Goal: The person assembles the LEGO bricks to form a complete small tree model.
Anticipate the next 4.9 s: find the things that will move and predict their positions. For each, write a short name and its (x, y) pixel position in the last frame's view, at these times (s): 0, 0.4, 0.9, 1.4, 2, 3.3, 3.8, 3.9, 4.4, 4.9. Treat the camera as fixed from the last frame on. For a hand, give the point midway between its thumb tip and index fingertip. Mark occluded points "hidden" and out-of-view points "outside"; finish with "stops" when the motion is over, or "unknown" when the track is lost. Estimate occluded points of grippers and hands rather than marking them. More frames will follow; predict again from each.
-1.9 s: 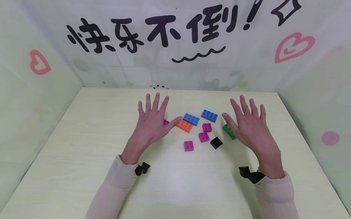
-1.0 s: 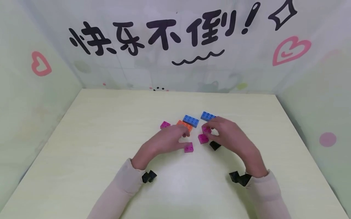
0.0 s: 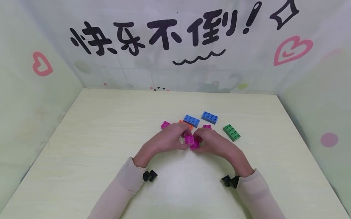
left hand: (190, 143) (193, 143) (197, 145) (197, 146) (196, 145) (195, 146) (195, 147) (195, 147) (183, 130) (167, 126)

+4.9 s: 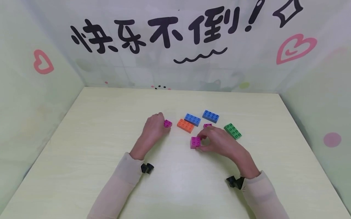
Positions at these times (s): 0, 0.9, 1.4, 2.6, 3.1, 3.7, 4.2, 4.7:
magenta square brick: (167, 124) (197, 139) stops
left hand: (167, 125) (197, 143) (198, 144) (198, 144) (198, 143) (191, 129) (185, 132) (191, 134)

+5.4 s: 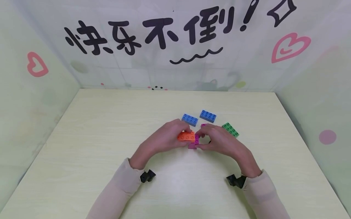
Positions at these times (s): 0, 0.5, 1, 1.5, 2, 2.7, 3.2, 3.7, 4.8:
green rectangular brick: (230, 130) (230, 130) (230, 130) (230, 130) (230, 130) (227, 129) (205, 136) stops
left hand: (190, 141) (192, 142) (193, 141) (193, 141) (193, 141) (194, 142) (194, 142) (195, 143) (198, 140)
right hand: (197, 144) (197, 144) (197, 144) (196, 144) (211, 132) (231, 132) (206, 139) (205, 140) (205, 142)

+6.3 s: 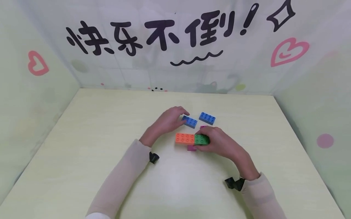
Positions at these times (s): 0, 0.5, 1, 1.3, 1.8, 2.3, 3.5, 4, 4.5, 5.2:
blue rectangular brick: (189, 122) (190, 120) (188, 133) (190, 135) stops
black square brick: (213, 146) (213, 146) (213, 146) (213, 146) (213, 146) (213, 146) (213, 146) (213, 146) (213, 144) (206, 134)
left hand: (188, 120) (191, 121) (191, 137) (193, 140) (192, 140) (193, 139) (194, 139) (193, 143) stops
right hand: (196, 146) (196, 146) (198, 145) (199, 146) (198, 146) (198, 145) (198, 146) (204, 143) (215, 147) (209, 136)

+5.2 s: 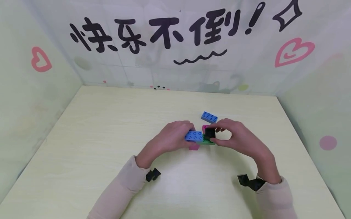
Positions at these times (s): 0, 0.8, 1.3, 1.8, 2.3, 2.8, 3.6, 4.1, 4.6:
right hand: (212, 136) (208, 139) (207, 140) (206, 139) (205, 140) (207, 137) (214, 120) (213, 121) (216, 116)

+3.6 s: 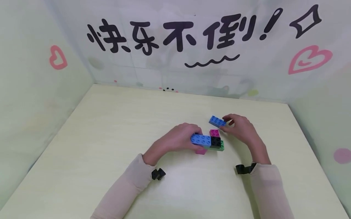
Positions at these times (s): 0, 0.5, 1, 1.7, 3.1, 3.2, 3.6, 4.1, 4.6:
blue rectangular brick: (218, 122) (218, 122) (220, 117) (209, 138) stops
right hand: (223, 124) (222, 125) (226, 121) (216, 142) (211, 141) stops

